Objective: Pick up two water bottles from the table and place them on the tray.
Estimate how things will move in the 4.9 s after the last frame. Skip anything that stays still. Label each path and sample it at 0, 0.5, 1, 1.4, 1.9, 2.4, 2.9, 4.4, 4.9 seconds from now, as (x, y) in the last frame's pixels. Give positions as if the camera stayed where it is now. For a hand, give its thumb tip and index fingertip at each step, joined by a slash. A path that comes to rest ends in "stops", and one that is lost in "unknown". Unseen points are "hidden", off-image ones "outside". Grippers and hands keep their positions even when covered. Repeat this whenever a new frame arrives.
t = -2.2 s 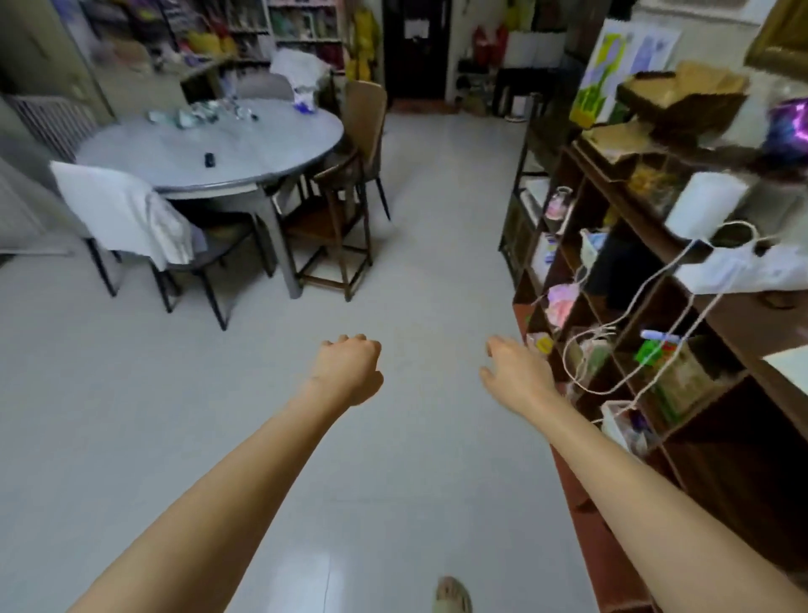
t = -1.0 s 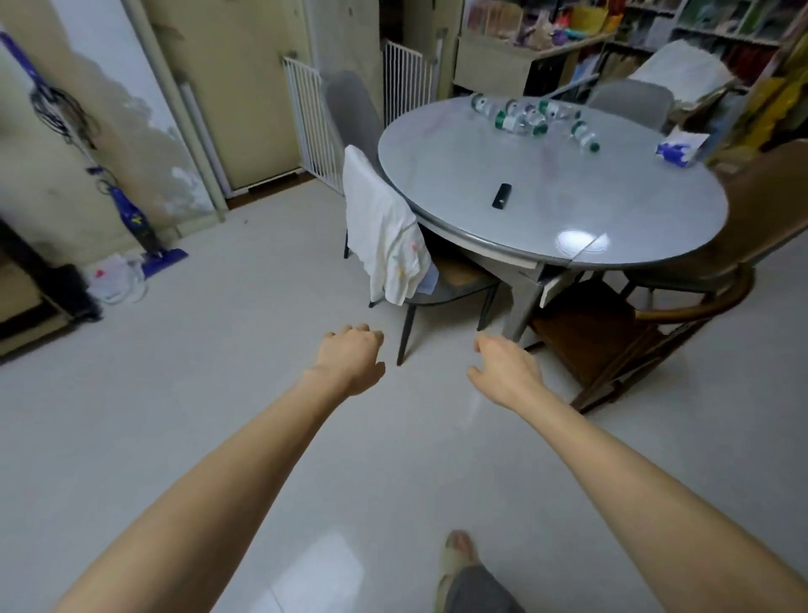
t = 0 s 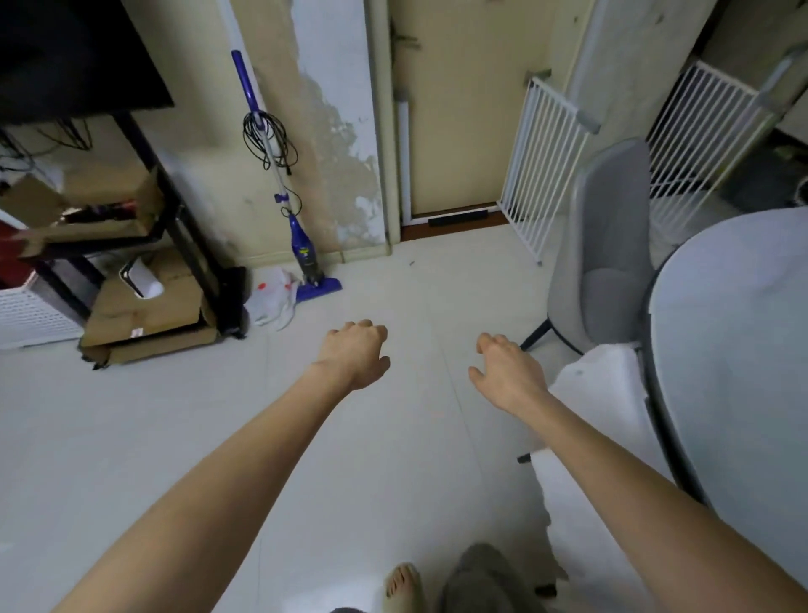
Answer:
green-capped water bottle: hidden hidden hidden outside outside outside outside outside (772, 139)
green-capped water bottle: hidden hidden hidden hidden outside outside outside outside (720, 112)
left hand: (386, 353)/(381, 334) (448, 183)/(444, 179) (508, 104)/(508, 104) (614, 95)/(619, 96) (738, 121)/(748, 126) outside outside outside (772, 128)/(775, 141)
right hand: (473, 361)/(481, 346) (504, 191)/(511, 188) (552, 117)/(561, 117) (650, 104)/(663, 106) (740, 139)/(750, 147) outside outside outside (733, 109)/(714, 119)

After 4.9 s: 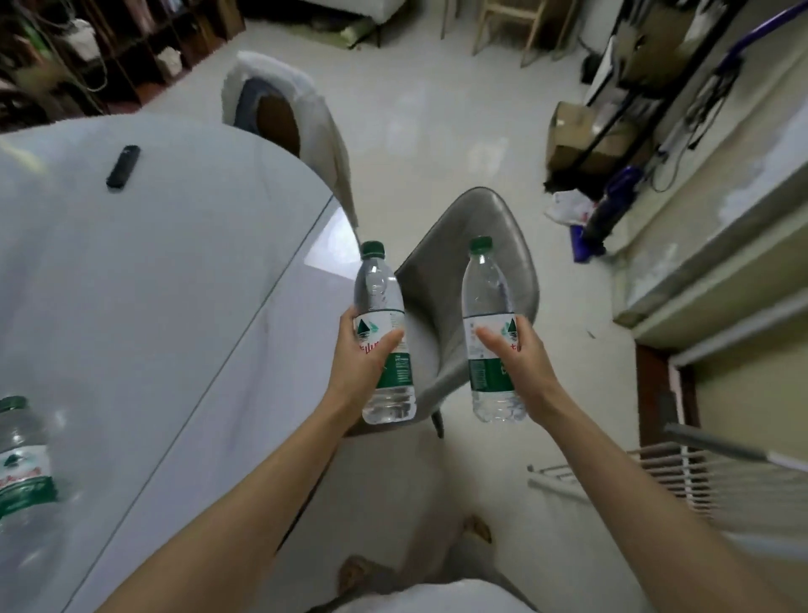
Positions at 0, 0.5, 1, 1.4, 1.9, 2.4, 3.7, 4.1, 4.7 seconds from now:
green-capped water bottle: (383, 335) (571, 249) (564, 156) (544, 117) (523, 80) (479, 1) outside outside outside
green-capped water bottle: (491, 332) (643, 266) (614, 170) (578, 122) (554, 78) (505, 6) outside outside outside
left hand: (396, 328)/(372, 306) (587, 247)/(564, 229) (576, 156)/(550, 142) (552, 117)/(524, 114) (527, 81)/(504, 82) (482, 4)/(465, 4) outside outside outside
right hand: (476, 329)/(484, 324) (634, 259)/(634, 262) (606, 163)/(606, 171) (572, 119)/(571, 127) (548, 75)/(547, 86) (500, 4)/(501, 15) outside outside outside

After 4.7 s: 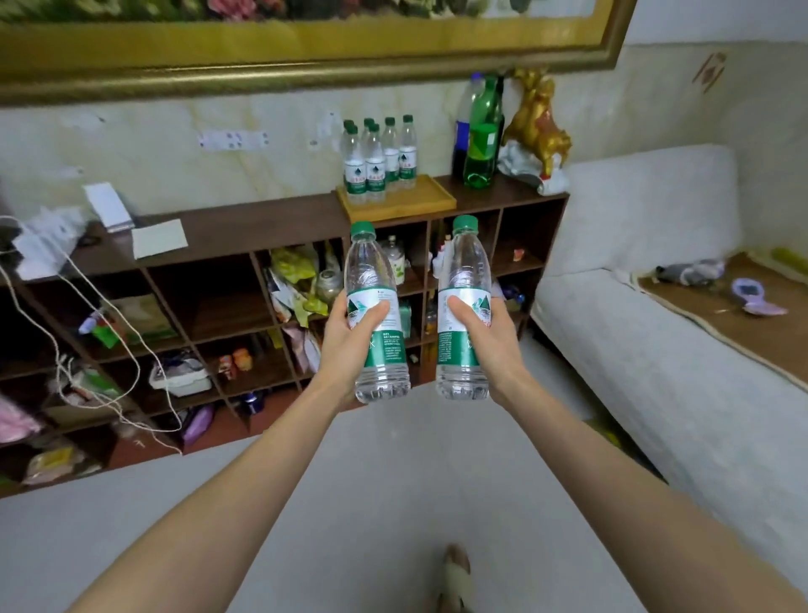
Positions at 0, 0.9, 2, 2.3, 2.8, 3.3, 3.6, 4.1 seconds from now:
green-capped water bottle: (375, 315) (359, 139) (358, 164) (359, 163) (359, 162) (361, 163) (361, 163) hidden
green-capped water bottle: (463, 311) (407, 148) (383, 167) (382, 169) (379, 168) (382, 161) (382, 161) hidden
left hand: (386, 304)/(372, 289) (367, 146)/(343, 133) (364, 195)/(349, 179) (366, 192)/(349, 180) (366, 192)/(351, 182) (353, 193)/(344, 187) (330, 225)/(317, 225) (252, 396)/(215, 411)
right hand: (449, 300)/(462, 299) (399, 150)/(409, 144) (378, 190)/(384, 171) (379, 192)/(386, 177) (377, 191)/(383, 174) (384, 180)/(388, 176) (350, 215)/(348, 215) (258, 351)/(233, 355)

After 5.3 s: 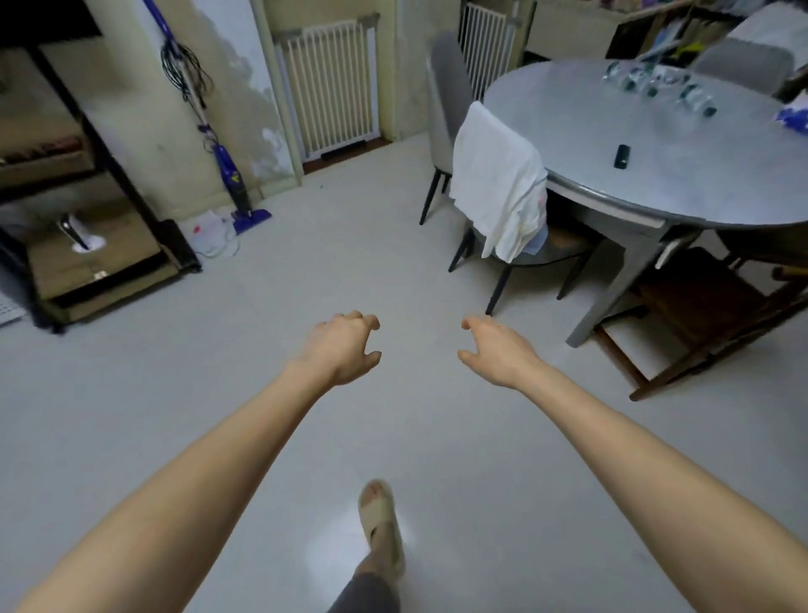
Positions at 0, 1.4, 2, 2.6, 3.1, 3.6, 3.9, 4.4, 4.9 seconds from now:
green-capped water bottle: hidden hidden hidden hidden (617, 78) (617, 78) (617, 78) (617, 78) (600, 82)
left hand: (378, 349)/(375, 320) (326, 48)/(324, 48) (371, 12)/(371, 13) (438, 1)/(442, 3) (512, 10)/(518, 13) (578, 24)/(585, 30) (608, 34)/(620, 39) (638, 59)/(651, 65) (634, 74)/(654, 80)
right hand: (461, 347)/(465, 322) (365, 52)/(369, 51) (398, 19)/(402, 20) (458, 10)/(465, 12) (522, 19)/(528, 23) (574, 33)/(580, 39) (591, 44)/(593, 51) (624, 65)/(614, 74) (606, 76)/(598, 82)

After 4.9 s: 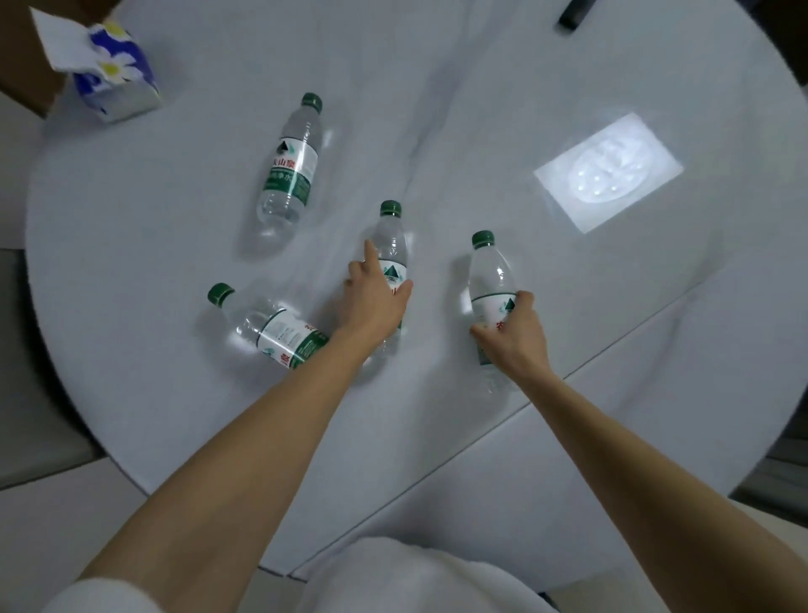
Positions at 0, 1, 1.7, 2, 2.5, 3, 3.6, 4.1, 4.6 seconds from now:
green-capped water bottle: (388, 278) (534, 406) outside outside outside outside outside outside outside
green-capped water bottle: (494, 310) (669, 492) outside outside outside outside outside outside outside
left hand: (409, 281)/(364, 239) (565, 423)/(546, 358) outside outside outside outside outside outside outside
right hand: (474, 328)/(507, 301) (646, 473)/(691, 463) outside outside outside outside outside outside outside

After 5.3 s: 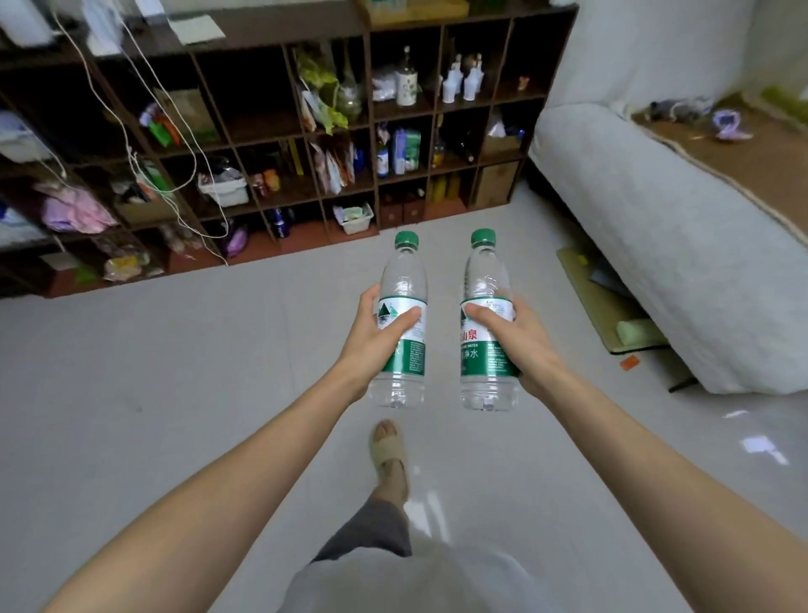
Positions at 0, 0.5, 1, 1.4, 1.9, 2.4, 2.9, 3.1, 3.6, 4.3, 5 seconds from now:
green-capped water bottle: (401, 321) (410, 81) outside outside outside outside outside outside outside stops
green-capped water bottle: (487, 321) (469, 89) outside outside outside outside outside outside outside outside outside
left hand: (417, 307)/(390, 281) (422, 66)/(402, 51) outside outside outside outside outside outside outside stops
right hand: (465, 306)/(482, 299) (452, 72)/(467, 76) outside outside outside outside outside outside outside outside outside

